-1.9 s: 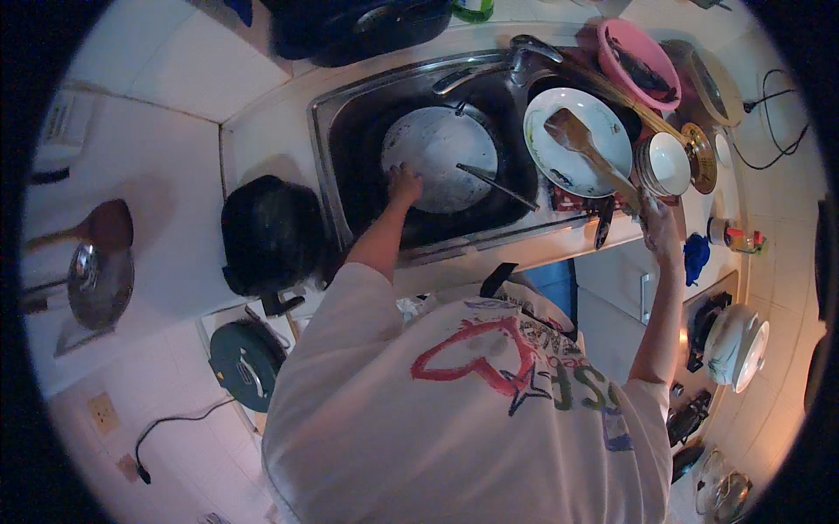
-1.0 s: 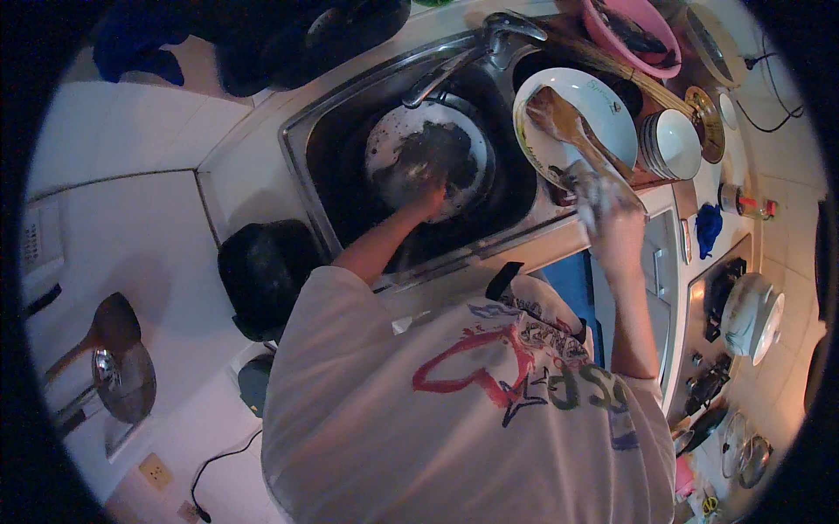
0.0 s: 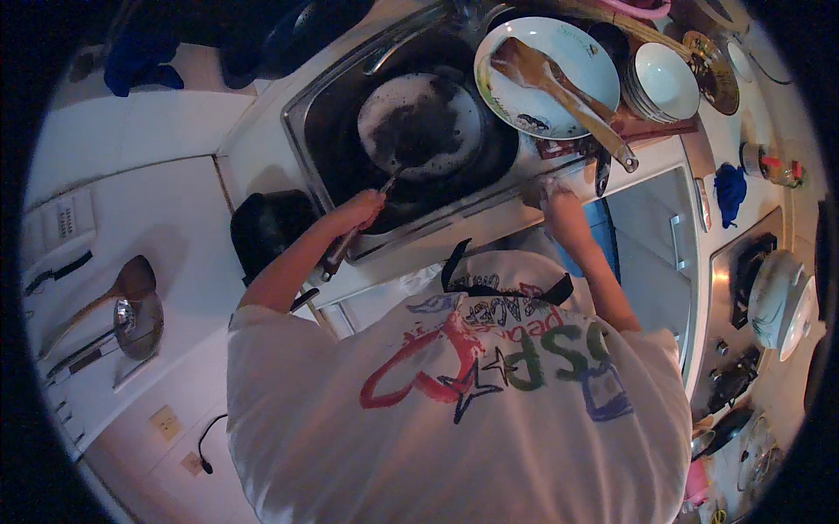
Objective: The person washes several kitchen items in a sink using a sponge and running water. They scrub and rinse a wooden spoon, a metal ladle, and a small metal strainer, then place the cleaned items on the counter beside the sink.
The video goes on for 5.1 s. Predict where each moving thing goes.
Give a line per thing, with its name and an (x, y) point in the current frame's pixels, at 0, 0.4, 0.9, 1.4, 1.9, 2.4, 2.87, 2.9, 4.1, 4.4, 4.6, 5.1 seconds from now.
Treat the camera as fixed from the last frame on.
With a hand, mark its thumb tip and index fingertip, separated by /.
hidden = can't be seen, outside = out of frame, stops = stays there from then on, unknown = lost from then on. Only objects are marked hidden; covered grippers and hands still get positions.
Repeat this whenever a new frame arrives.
long-handled metal wok spatula: (388, 185) (426, 194) (446, 192) (454, 197) (455, 188) (453, 189) (435, 192) (435, 192) (388, 198) (433, 195) (474, 185) (479, 177)
flat brown dish sponge: (537, 191) (529, 180) (500, 162) (503, 167) (514, 173) (514, 167) (496, 168) (500, 167) (458, 136) (452, 141) (521, 170) (514, 175)
left hand: (385, 197)/(380, 210) (396, 214)/(387, 219) (427, 206)/(416, 203) (440, 207)/(430, 201) (438, 199)/(426, 194) (439, 198)/(435, 193) (460, 187)/(446, 192) (460, 186)/(446, 190) (389, 198)/(387, 210) (436, 192)/(434, 205) (479, 185)/(474, 195) (481, 181)/(473, 190)
right hand: (545, 200)/(544, 182) (539, 179)/(540, 159) (508, 187)/(501, 171) (517, 193)/(513, 180) (524, 196)/(511, 178) (509, 201)/(511, 166) (496, 191)/(488, 175) (499, 190)/(490, 174) (450, 141)/(453, 140) (481, 159)/(476, 143) (519, 184)/(517, 169) (511, 182)/(512, 176)

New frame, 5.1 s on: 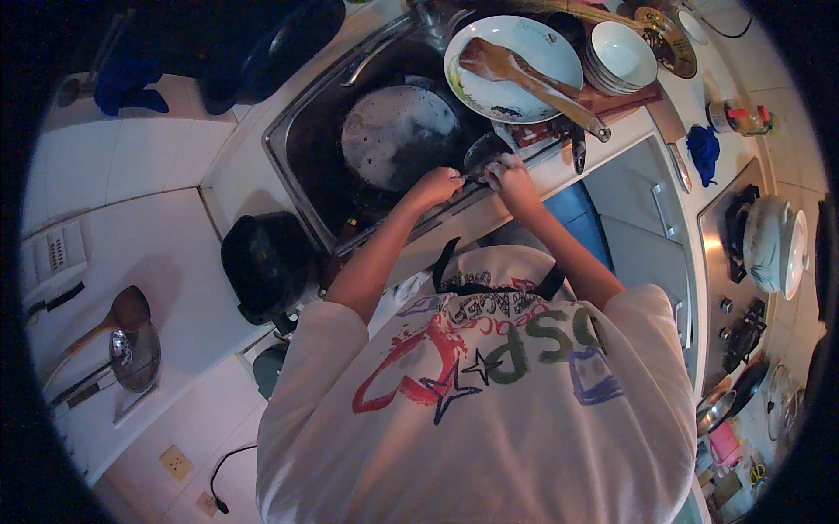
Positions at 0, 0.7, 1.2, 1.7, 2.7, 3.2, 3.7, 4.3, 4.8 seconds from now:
long-handled metal wok spatula: (461, 177) (461, 178) (466, 181) (425, 173) (383, 115) (368, 93) (365, 91) (362, 83) (365, 79)
flat brown dish sponge: (494, 170) (479, 150) (492, 140) (440, 154) (402, 46) (379, 66) (394, 57) (420, 7) (399, 18)
left hand: (463, 181)/(457, 191) (466, 181)/(458, 188) (469, 182)/(460, 189) (427, 174)/(422, 182) (384, 117)/(381, 113) (367, 102)/(369, 100) (366, 97)/(373, 114) (363, 88)/(380, 109) (367, 92)/(382, 116)
right hand: (493, 177)/(493, 171) (482, 151)/(486, 148) (486, 151)/(485, 145) (450, 169)/(442, 158) (386, 52)/(390, 45) (379, 68)/(378, 57) (390, 64)/(390, 53) (409, 9)/outside (395, 18)/outside

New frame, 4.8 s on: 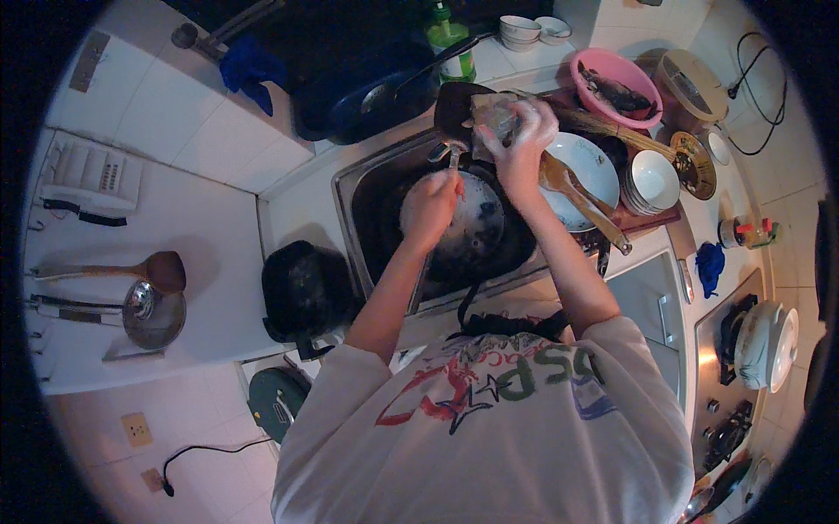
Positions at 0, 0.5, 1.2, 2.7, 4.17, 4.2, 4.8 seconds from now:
long-handled metal wok spatula: (454, 162) (457, 163) (445, 172) (442, 152) (466, 167) (462, 172) (471, 166)
flat brown dish sponge: (497, 123) (509, 123) (500, 117) (440, 144) (485, 122) (475, 129) (482, 124)
left hand: (453, 174)/(457, 197) (455, 174)/(459, 199) (448, 180)/(456, 200) (440, 208)/(441, 217) (452, 216)/(437, 211) (456, 214)/(442, 208) (431, 230)/(436, 249)
right hand: (493, 120)/(518, 98) (521, 101)/(509, 99) (512, 96)/(493, 95) (461, 117)/(446, 136) (496, 104)/(471, 107) (492, 107)/(465, 110) (503, 90)/(488, 107)

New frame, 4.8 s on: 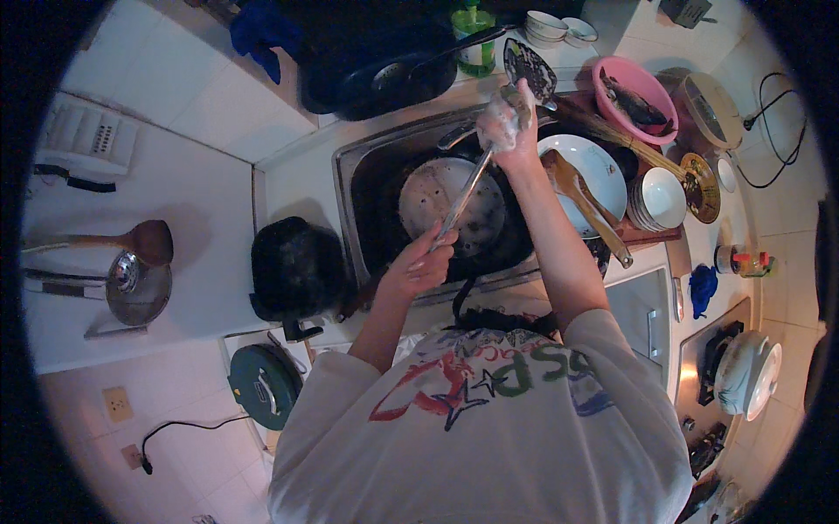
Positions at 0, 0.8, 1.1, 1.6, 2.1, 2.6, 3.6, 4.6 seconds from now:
long-handled metal wok spatula: (485, 160) (499, 125) (461, 109) (413, 127) (450, 181) (444, 214) (446, 208) (453, 212)
flat brown dish sponge: (501, 118) (472, 145) (465, 185) (458, 221) (477, 138) (458, 164) (436, 209) (467, 167)
left hand: (435, 219)/(439, 241) (408, 191)/(413, 169) (459, 129)/(467, 122) (423, 108)/(443, 130) (463, 178)/(457, 204) (456, 219)/(457, 215) (456, 222)/(458, 220) (460, 223)/(463, 212)
right hand: (527, 86)/(510, 101) (491, 122)/(472, 127) (443, 177)/(456, 172) (458, 222)/(466, 208) (473, 145)/(480, 132) (454, 167)/(453, 155) (436, 207)/(436, 194) (452, 180)/(461, 179)

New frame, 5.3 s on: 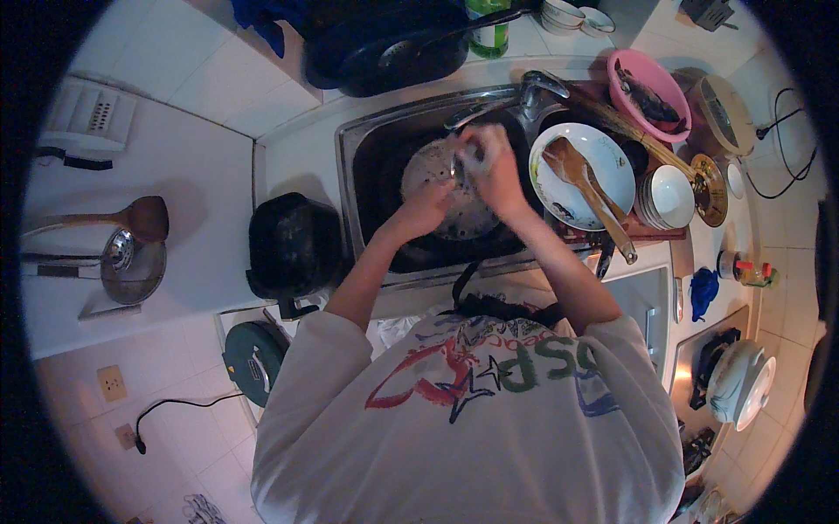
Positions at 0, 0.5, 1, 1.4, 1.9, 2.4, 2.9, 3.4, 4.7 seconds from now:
long-handled metal wok spatula: (454, 181) (460, 185) (445, 156) (445, 161) (451, 178) (445, 164) stops
flat brown dish sponge: (475, 151) (483, 156) (477, 149) (478, 155) (490, 149) (472, 165) (475, 169) (498, 142) (502, 135)
left hand: (452, 199)/(459, 186) (459, 203)/(460, 197) (454, 186)/(460, 174) (453, 187)/(462, 177) (454, 193)/(458, 196) (456, 181)/(452, 188) (459, 172)/(449, 192) (459, 165)/(456, 184) (449, 171)/(443, 190)
right hand: (461, 154)/(463, 140) (470, 142)/(471, 135) (446, 165)/(449, 155) (457, 155)/(462, 147) (483, 138)/(491, 136) (465, 151)/(476, 145) (477, 160)/(483, 154) (500, 125)/(503, 122) (492, 131)/(498, 124)

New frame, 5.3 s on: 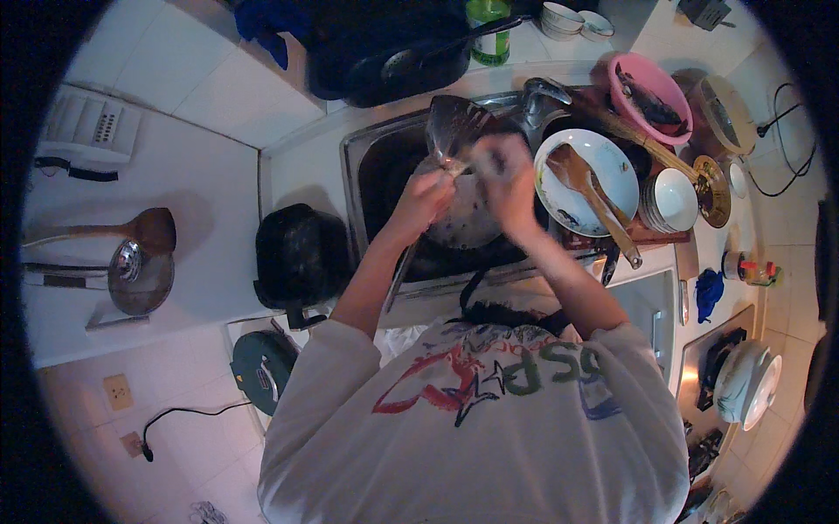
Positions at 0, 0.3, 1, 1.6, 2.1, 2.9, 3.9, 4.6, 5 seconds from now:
long-handled metal wok spatula: (444, 170) (449, 164) (453, 159) (468, 188) (466, 179) (466, 195) (441, 184) (438, 186) (436, 195)
flat brown dish sponge: (488, 162) (477, 180) (466, 162) (484, 112) (482, 128) (473, 154) (504, 187) (492, 182) (502, 176)
left hand: (453, 178)/(447, 195) (455, 172)/(453, 190) (466, 182)/(463, 192) (462, 204)/(464, 208) (468, 189)/(470, 194) (472, 203)/(463, 205) (450, 169)/(447, 162) (455, 171)/(450, 167) (452, 183)/(446, 170)
right hand: (485, 147)/(487, 141) (474, 158)/(479, 149) (453, 154)/(456, 145) (479, 121)/(476, 113) (487, 156)/(471, 138) (464, 138)/(479, 119) (482, 160)/(473, 132) (470, 151)/(472, 126) (488, 135)/(477, 138)

